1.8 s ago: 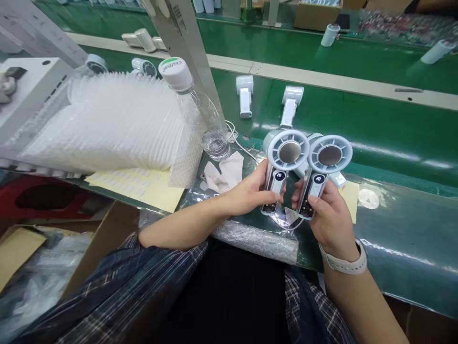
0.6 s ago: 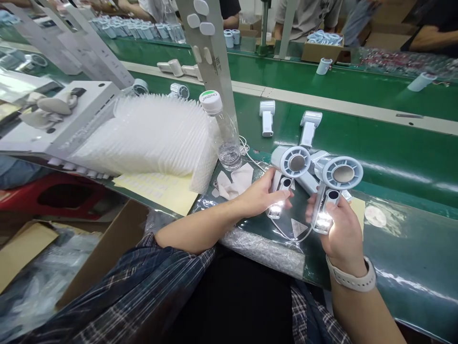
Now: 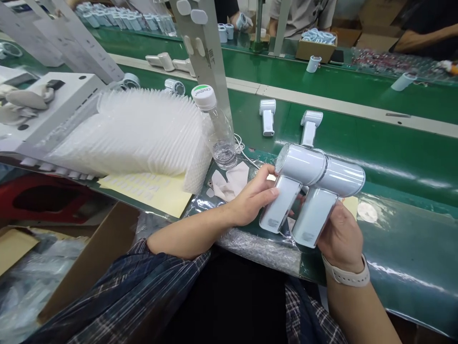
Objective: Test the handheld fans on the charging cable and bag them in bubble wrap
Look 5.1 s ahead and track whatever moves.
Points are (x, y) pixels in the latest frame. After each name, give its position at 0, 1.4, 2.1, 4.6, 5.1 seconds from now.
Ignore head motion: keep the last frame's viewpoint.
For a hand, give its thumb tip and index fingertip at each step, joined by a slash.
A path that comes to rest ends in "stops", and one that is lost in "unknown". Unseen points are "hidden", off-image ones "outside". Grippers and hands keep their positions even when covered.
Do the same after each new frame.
light blue handheld fan: (290, 183) (303, 188) (291, 216) (412, 258) outside
light blue handheld fan: (326, 194) (332, 196) (333, 230) hidden outside
left hand: (284, 189)/(279, 180) (295, 201)/(287, 186) (291, 207)/(304, 203) (315, 278)/(330, 221) (291, 217)/(304, 203)
right hand: (334, 201)/(313, 190) (335, 191)/(323, 186) (316, 240)/(326, 215) (337, 226)/(391, 193) (404, 163)/(404, 162)

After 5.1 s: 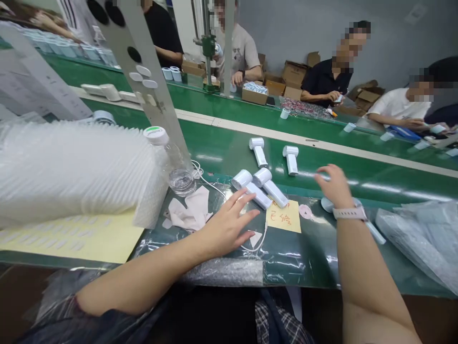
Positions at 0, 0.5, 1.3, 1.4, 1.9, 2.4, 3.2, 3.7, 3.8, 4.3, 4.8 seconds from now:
light blue handheld fan: (331, 199) (308, 218) stops
light blue handheld fan: (258, 150) (248, 151) (201, 211) (194, 210) (180, 205) (149, 210) (156, 223) (225, 207) (226, 204) (231, 204) (235, 207)
light blue handheld fan: (291, 158) (264, 149) (231, 201) (225, 198) (213, 190) (194, 194) (200, 196) (283, 208) (280, 205) (271, 206) (274, 209)
white charging cable: (263, 234) (263, 234) (239, 265) (235, 274) (220, 264) (225, 252) (226, 261) (240, 243) stops
left hand: (250, 231)/(258, 216) (247, 214)/(250, 201) (214, 190)/(243, 200) (206, 188)/(237, 195) (194, 186)/(226, 200) (170, 172)/(214, 199) (175, 207)/(229, 208) (237, 208)/(247, 205) (238, 201)/(247, 200) (251, 230)/(247, 206) (253, 229)/(248, 210)
right hand: (316, 173)/(318, 172) (251, 152)/(257, 152) (247, 235)/(249, 238) (239, 244)/(237, 244) (230, 236)/(228, 248) (236, 232)/(235, 241) (238, 234)/(238, 249) (265, 227)/(272, 211) (272, 224)/(273, 210) (264, 227)/(263, 217) (265, 230)/(265, 220)

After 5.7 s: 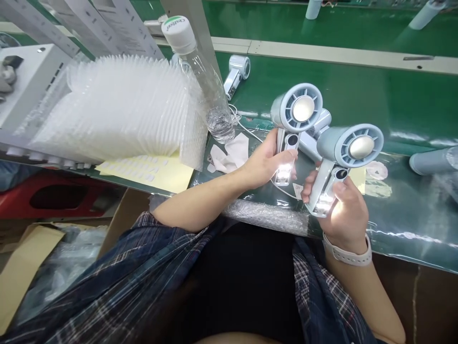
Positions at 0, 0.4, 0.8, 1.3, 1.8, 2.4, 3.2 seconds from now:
light blue handheld fan: (292, 128) (285, 134) (279, 135) (290, 143) (308, 154) (320, 155) (294, 192)
light blue handheld fan: (342, 163) (342, 160) (329, 167) (347, 166) (353, 162) (362, 173) hidden
left hand: (306, 150)/(289, 141) (305, 150)/(292, 141) (278, 119)/(291, 150) (309, 159)/(294, 148) (317, 195)/(312, 167) (313, 177)/(317, 159) (308, 180)/(326, 175)
right hand: (333, 178)/(319, 168) (329, 175)/(318, 166) (317, 179)/(307, 170) (359, 168)/(323, 172) (362, 173)/(337, 170) (378, 177)/(358, 169) unknown

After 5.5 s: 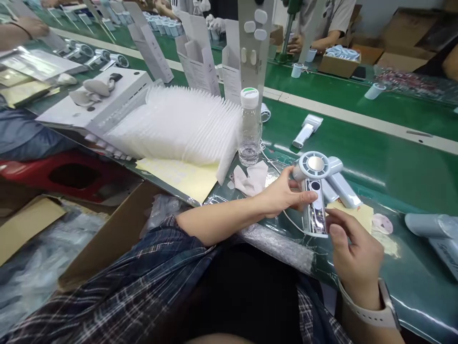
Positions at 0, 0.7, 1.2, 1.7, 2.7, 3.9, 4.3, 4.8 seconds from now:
light blue handheld fan: (313, 184) (337, 100) (301, 63) stops
light blue handheld fan: (328, 189) (328, 189) (328, 189) (306, 179) (281, 152) (279, 157) (283, 161) (280, 165)
light blue handheld fan: (341, 182) (341, 182) (341, 182) (341, 182) (304, 152) (306, 157) stops
white charging cable: (291, 220) (291, 220) (291, 220) (291, 220) (273, 227) (272, 224) (268, 228) (269, 222)
left hand: (328, 201)/(305, 173) (292, 217)/(300, 200) (294, 224)/(302, 209) (308, 205)/(313, 195) (263, 146)/(292, 169) (256, 149)/(288, 177) (256, 159)/(290, 180) (252, 166)/(291, 185)
right hand: (328, 222)/(323, 212) (341, 110)/(347, 110) (341, 123)/(343, 125) (309, 196)/(312, 186) (285, 212)/(287, 215) (283, 217)/(282, 234) (289, 212)/(281, 223) (300, 211)/(296, 228)

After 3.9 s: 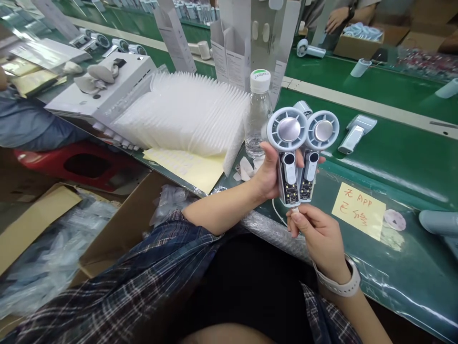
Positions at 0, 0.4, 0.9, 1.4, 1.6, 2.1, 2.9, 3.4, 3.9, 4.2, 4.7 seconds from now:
light blue handheld fan: (288, 149) (291, 153) (288, 157) (297, 167) (295, 167) (297, 174) (315, 173) (316, 170) (320, 170) (320, 172) (323, 173)
light blue handheld fan: (317, 148) (318, 149) (320, 150) (323, 153) (321, 155) (319, 168) (388, 199) (378, 202) (372, 198) (371, 199) (362, 205)
white charging cable: (279, 217) (275, 220) (276, 214) (297, 229) (294, 231) (304, 240) (286, 159) stops
left hand: (267, 137)/(298, 169) (267, 148)/(300, 172) (262, 155)/(301, 177) (275, 161)/(317, 170) (278, 158)/(321, 161) (300, 177)/(323, 160) (332, 188)/(327, 189) (328, 210)/(324, 186) (331, 209)/(323, 185) (329, 209)/(322, 186) (336, 204)/(326, 183)
right hand: (291, 210)/(290, 227) (297, 205)/(288, 216) (309, 204)/(303, 222) (322, 208)/(316, 222) (321, 209)/(315, 223) (329, 213)/(324, 233) (359, 223)/(363, 206) (356, 221)/(357, 204) (349, 216)/(350, 206) (349, 219)/(347, 211) (350, 217)/(341, 210)

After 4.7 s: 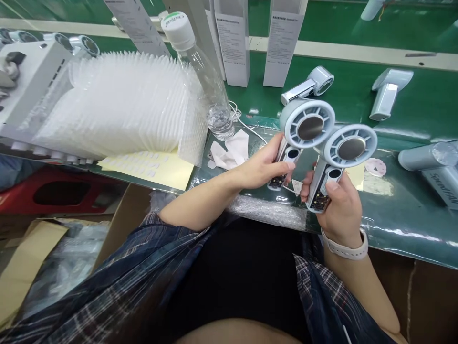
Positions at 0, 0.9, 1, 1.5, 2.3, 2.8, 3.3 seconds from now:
light blue handheld fan: (299, 140) (296, 141) (295, 141) (312, 149) (292, 139) (309, 145) (315, 155)
light blue handheld fan: (341, 162) (346, 157) (351, 156) (349, 164) (351, 169) (363, 163) (361, 170)
right hand: (324, 178)/(316, 173) (329, 179)/(324, 166) (332, 179)/(326, 165) (362, 170)/(328, 162) (372, 170)/(333, 167) (379, 170)/(353, 156) (364, 175)/(357, 160)

